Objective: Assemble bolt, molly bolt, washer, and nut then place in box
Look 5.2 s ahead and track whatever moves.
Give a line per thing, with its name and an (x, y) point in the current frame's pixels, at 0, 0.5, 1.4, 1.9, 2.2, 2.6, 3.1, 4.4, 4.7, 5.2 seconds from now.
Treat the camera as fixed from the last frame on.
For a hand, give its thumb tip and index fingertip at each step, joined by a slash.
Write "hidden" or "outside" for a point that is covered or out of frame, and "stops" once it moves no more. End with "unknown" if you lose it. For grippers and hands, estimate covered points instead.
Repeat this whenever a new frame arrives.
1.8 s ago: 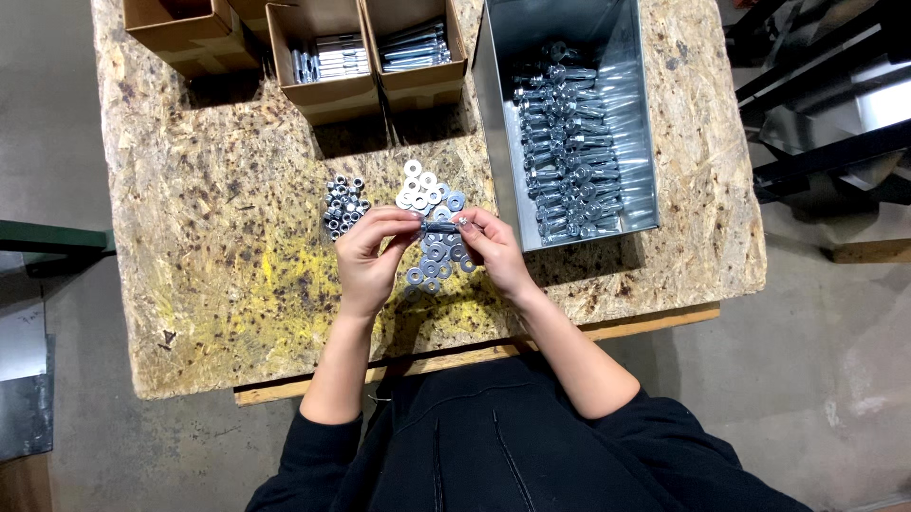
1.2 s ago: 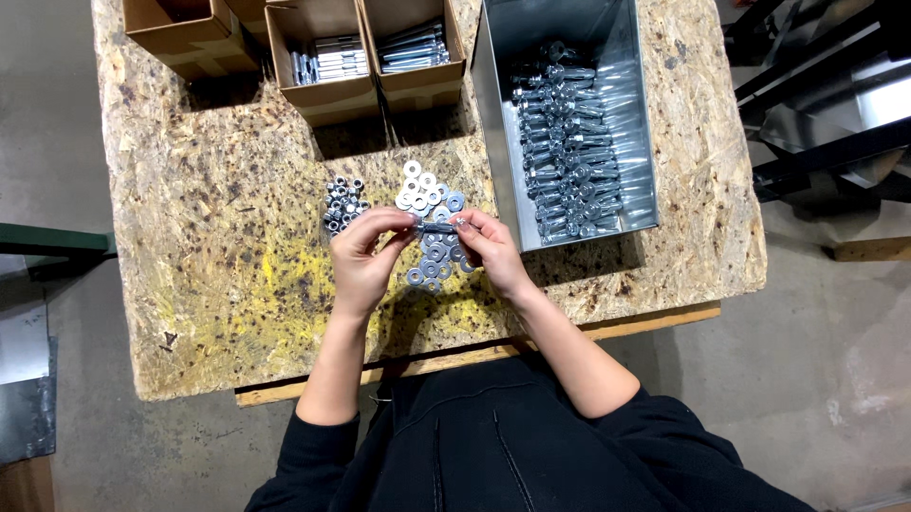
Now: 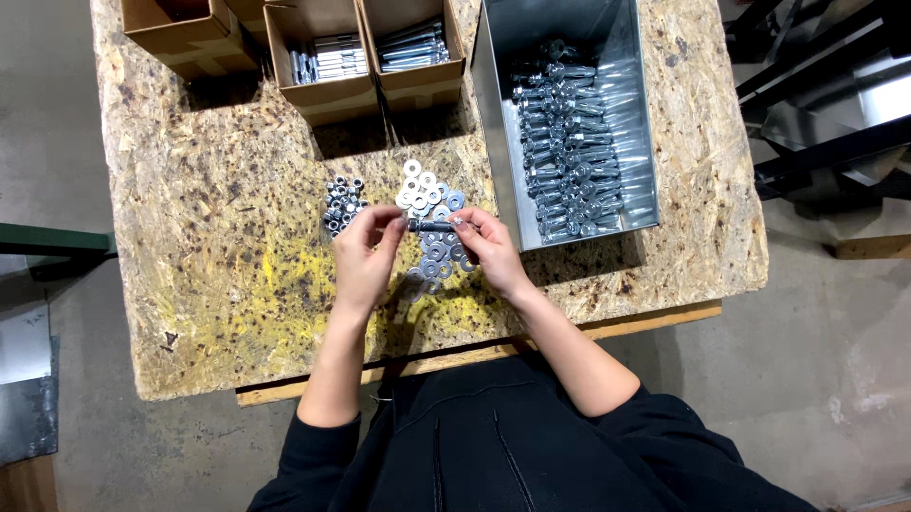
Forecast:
assembled sleeve anchor bolt: (433, 225) (440, 227) (484, 251) (621, 203) (615, 223) hidden hidden hidden hidden hidden
steel bolt: hidden hidden hidden hidden hidden hidden hidden (491, 148) (485, 167) (444, 186)
left hand: (406, 221)/(406, 215) (418, 226)/(421, 221) (463, 254)/(458, 263) (402, 252)/(408, 269) (392, 250)/(399, 269) (382, 248)/(392, 268) (371, 244)/(378, 265) (320, 69)/(344, 52) (326, 66)/(342, 78) (346, 135)/(320, 109)
right hand: (459, 223)/(450, 219) (460, 223)/(449, 218) (493, 264)/(467, 234) (622, 210)/(603, 196) (633, 217)/(601, 220) (622, 217)/(611, 212) (526, 76)/(520, 76) (492, 177)/(483, 168) (483, 197)/(476, 187) (453, 210)/(448, 193)

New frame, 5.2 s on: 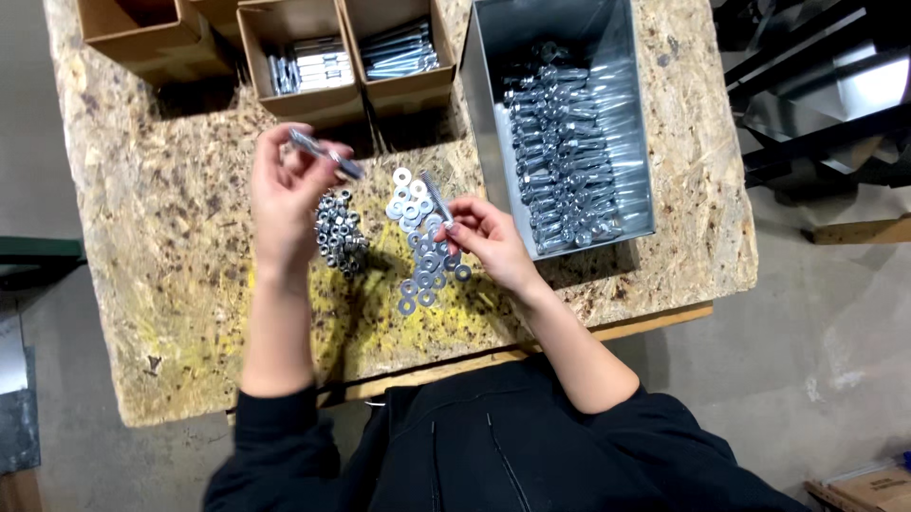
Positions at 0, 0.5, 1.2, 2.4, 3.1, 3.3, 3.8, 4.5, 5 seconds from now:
steel bolt: (437, 202) (412, 227) (450, 220) (434, 231) (410, 193) (413, 177) (417, 183) stops
metal molly sleeve: (325, 154) (358, 221) (439, 220) (419, 237) (402, 195) (406, 181) (407, 189) stops
left hand: (333, 156)/(304, 127) (369, 224)/(348, 205) (413, 216)/(400, 203) (351, 197)/(335, 194) (346, 186)/(333, 185) (359, 171)/(360, 179) (378, 203)/(388, 213) (381, 210)/(392, 217) (373, 210)/(383, 198)
right hand: (448, 226)/(442, 209) (441, 237)/(428, 222) (467, 217)/(456, 210) (442, 227)/(440, 211) (427, 181)/(429, 171) (432, 167)/(434, 157) (428, 176)/(423, 166) (426, 165)/(420, 135) (429, 169)/(429, 132)

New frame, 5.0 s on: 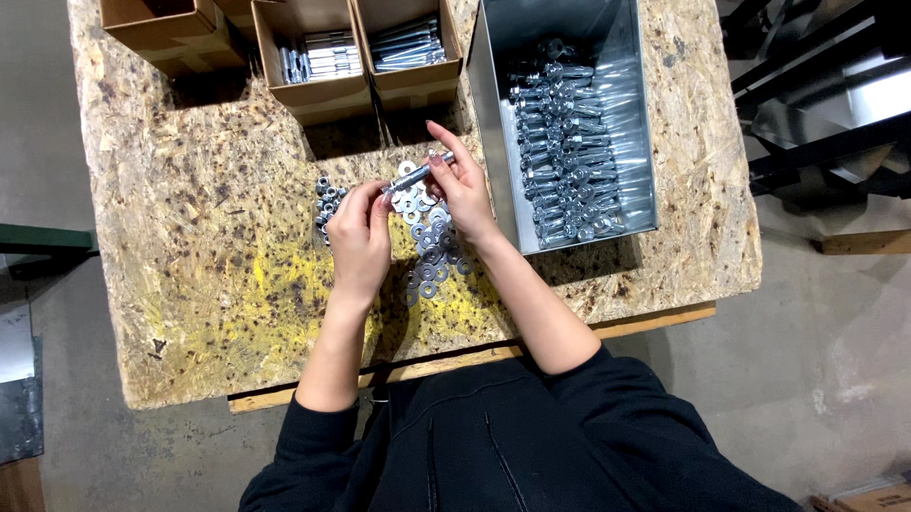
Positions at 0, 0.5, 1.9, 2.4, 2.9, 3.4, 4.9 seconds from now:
steel bolt: (421, 172) (421, 178) (424, 187) (427, 185) (425, 186) (425, 195) hidden
metal molly sleeve: (411, 178) (412, 182) (414, 192) (417, 189) (415, 190) (414, 200) hidden
left hand: (378, 196)/(388, 185) (383, 195)/(390, 174) (377, 199)/(390, 199) (393, 203)/(395, 191) (378, 195)/(386, 186) (389, 204)/(395, 221) (390, 224)/(397, 225)
right hand: (434, 156)/(434, 121) (434, 166)/(425, 145) (433, 172)/(433, 142) (437, 172)/(435, 142) (438, 171)/(438, 142) (435, 184)/(433, 177) (591, 49)/(569, 42)

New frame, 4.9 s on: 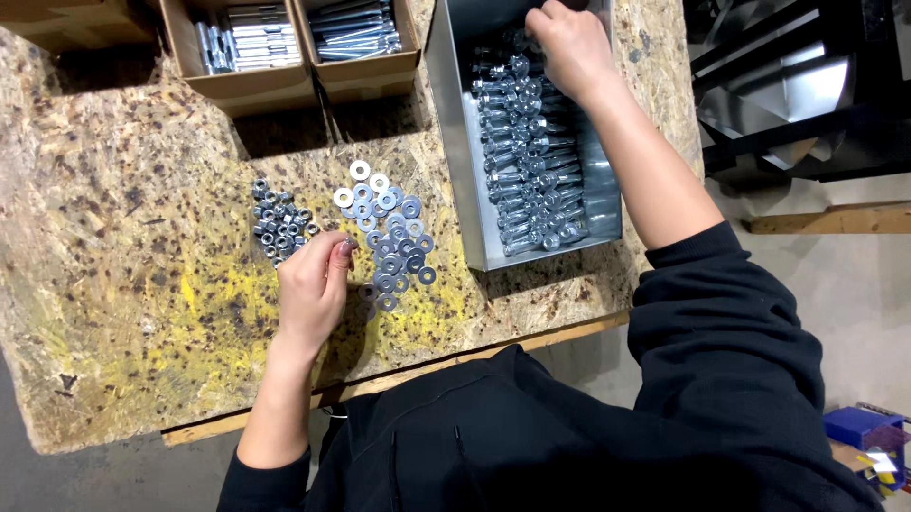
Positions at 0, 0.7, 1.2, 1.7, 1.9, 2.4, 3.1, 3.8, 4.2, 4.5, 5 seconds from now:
steel bolt: hidden hidden hidden hidden hidden hidden (386, 59) (413, 251) (411, 262) (407, 267) (401, 269)
steel bolt: hidden hidden hidden hidden hidden (335, 9) (421, 30) (437, 227) (433, 236) (429, 241) (422, 243)
left hand: (343, 245)/(350, 243) (329, 249)/(337, 250) (298, 242)/(301, 239) (273, 261)/(278, 253) (219, 184)/(236, 193) (220, 40)/(223, 40) (236, 58)/(218, 35) (232, 54)/(211, 11) (233, 59)/(221, 58) (232, 69)/(218, 62) (224, 63)/(220, 70)
right hand: (559, 42)/(536, 33) (556, 50)/(534, 32) outside (380, 35)/(381, 33) (354, 68)/(377, 41) (353, 17)/(374, 17) (435, 64)/(412, 65) (448, 249)/(429, 243) (445, 259)/(426, 247) (440, 261)/(422, 251) (435, 264)/(416, 256)

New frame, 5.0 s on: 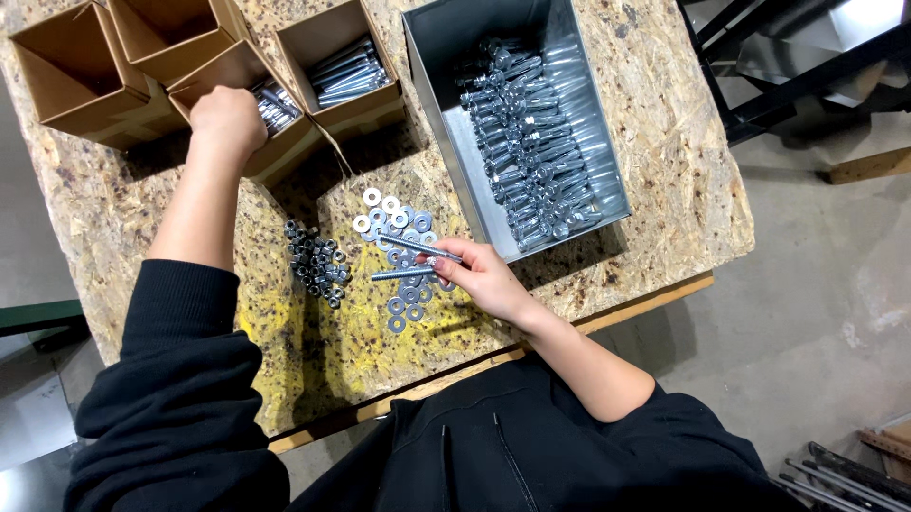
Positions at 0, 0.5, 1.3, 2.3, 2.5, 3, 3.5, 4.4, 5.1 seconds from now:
steel bolt: (403, 273) (403, 272) (406, 267) (393, 267) (391, 271) (392, 271) (396, 239) (376, 242) (378, 238)
steel bolt: (419, 246) (417, 245) (419, 246) (411, 253) (407, 253) (387, 230) (405, 203) (384, 206) (389, 199)
metal molly sleeve: hidden hidden (367, 277) (337, 274) (341, 277) (380, 275) (389, 240) (371, 242) (375, 238)
left hand: (242, 126)/(241, 132) (211, 90)/(233, 84) (378, 291)/(364, 295) (334, 279)/(336, 275) (338, 278)/(343, 276) (397, 281)/(394, 259) (365, 233)/(350, 217) (348, 259)/(352, 256) (324, 228)/(316, 226)
right hand: (432, 263)/(416, 259) (434, 267)/(417, 259) (434, 260)/(422, 258) (419, 267)/(410, 264) (419, 266)/(411, 264) (409, 251)/(397, 247) (419, 220)/(405, 219) (395, 226)/(384, 226) (402, 218)/(390, 219)

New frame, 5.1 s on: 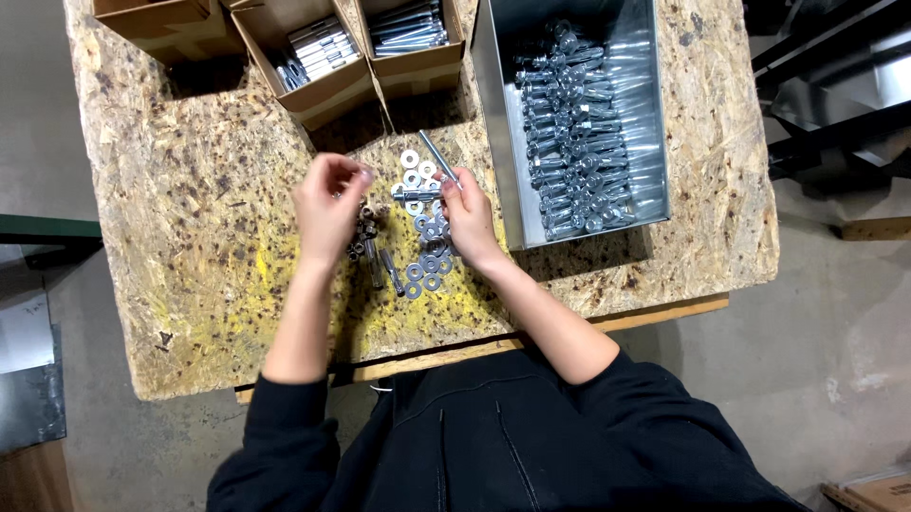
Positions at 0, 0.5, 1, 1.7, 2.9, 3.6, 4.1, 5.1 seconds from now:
left hand: (369, 175)/(360, 171) (388, 202)/(388, 197) (406, 205)/(407, 196) (387, 202)/(399, 194) (384, 196)/(394, 189) (375, 189)/(390, 191) (384, 197)/(387, 197) (395, 205)/(394, 186)
right hand: (448, 180)/(435, 179) (445, 182)/(435, 178) (460, 188)/(449, 182) (455, 197)/(448, 188) (455, 188)/(447, 180) (451, 191)/(443, 184) (454, 193)/(445, 184) (448, 183)/(434, 183)

